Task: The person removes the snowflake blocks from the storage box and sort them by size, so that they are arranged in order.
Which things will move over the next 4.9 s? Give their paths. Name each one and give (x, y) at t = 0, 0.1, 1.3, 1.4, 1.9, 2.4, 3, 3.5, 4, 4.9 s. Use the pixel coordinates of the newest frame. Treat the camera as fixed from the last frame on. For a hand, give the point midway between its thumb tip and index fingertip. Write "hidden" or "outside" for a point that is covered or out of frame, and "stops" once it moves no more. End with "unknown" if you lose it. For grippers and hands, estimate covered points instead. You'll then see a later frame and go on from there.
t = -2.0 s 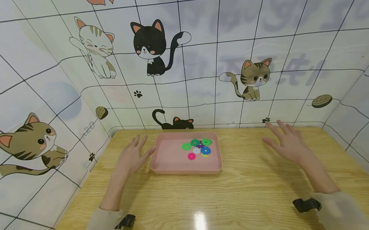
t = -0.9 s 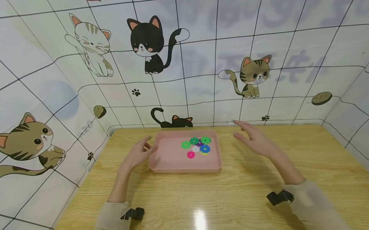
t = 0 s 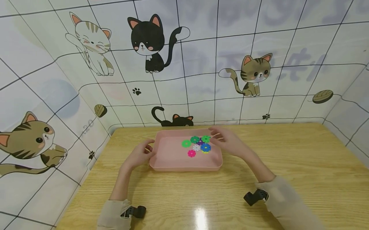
blue snowflake block: (206, 148) (206, 148) (202, 147) (201, 148) (199, 149) (209, 137) (227, 130) (231, 137) (231, 142) (228, 144)
right hand: (212, 134) (209, 136) (202, 147) (201, 148) (201, 147) (212, 136) (230, 128) (235, 135) (235, 141) (234, 140)

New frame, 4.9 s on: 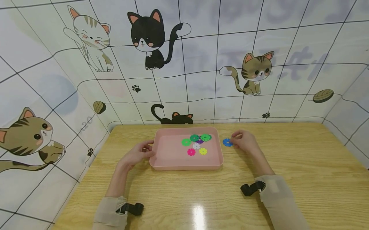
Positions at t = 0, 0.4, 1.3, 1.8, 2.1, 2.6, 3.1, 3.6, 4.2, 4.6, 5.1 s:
light green snowflake block: (206, 137) (206, 137) (206, 137) (206, 137) (204, 137) (198, 142) (197, 144) (201, 139) (219, 134) (231, 133) (239, 140)
right hand: (233, 138) (231, 132) (211, 133) (202, 134) (200, 136) (199, 141) (198, 142) (204, 137) (221, 131) (233, 131) (241, 137)

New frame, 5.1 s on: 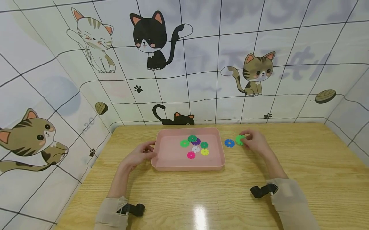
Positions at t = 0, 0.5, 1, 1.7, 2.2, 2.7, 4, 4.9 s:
right hand: (243, 138) (242, 140) (243, 141) (239, 133) (224, 132) (207, 134) (192, 141) (196, 136)

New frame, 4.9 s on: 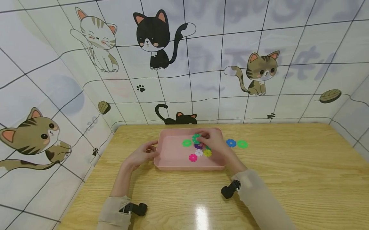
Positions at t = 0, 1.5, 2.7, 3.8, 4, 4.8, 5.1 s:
large dark green snowflake block: (197, 139) (253, 137) (252, 143) hidden hidden (251, 144) (251, 144)
right hand: (198, 136) (255, 135) (254, 141) (232, 130) (223, 131) (203, 139) (201, 143)

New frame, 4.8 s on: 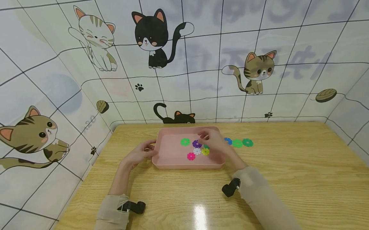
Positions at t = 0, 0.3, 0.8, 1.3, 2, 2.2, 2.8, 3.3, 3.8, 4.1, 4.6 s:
purple snowflake block: (197, 144) (197, 144) (198, 145) (198, 139) (218, 133) (226, 132) (253, 136) (261, 141) (259, 143) stops
right hand: (201, 138) (199, 142) (200, 144) (200, 137) (220, 130) (228, 130) (256, 134) (264, 139) (262, 141) (262, 139) (249, 133)

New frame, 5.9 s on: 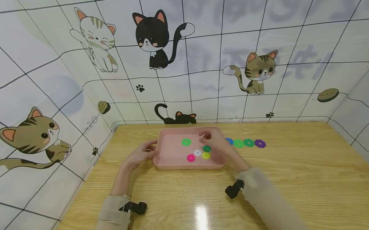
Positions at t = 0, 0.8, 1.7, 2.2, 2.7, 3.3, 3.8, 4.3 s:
light green snowflake block: (186, 142) (186, 142) (190, 141) (201, 137) (220, 134) (255, 134) (273, 142) (272, 143)
right hand: (202, 138) (189, 140) (191, 139) (203, 136) (223, 131) (258, 131) (275, 139) (275, 141)

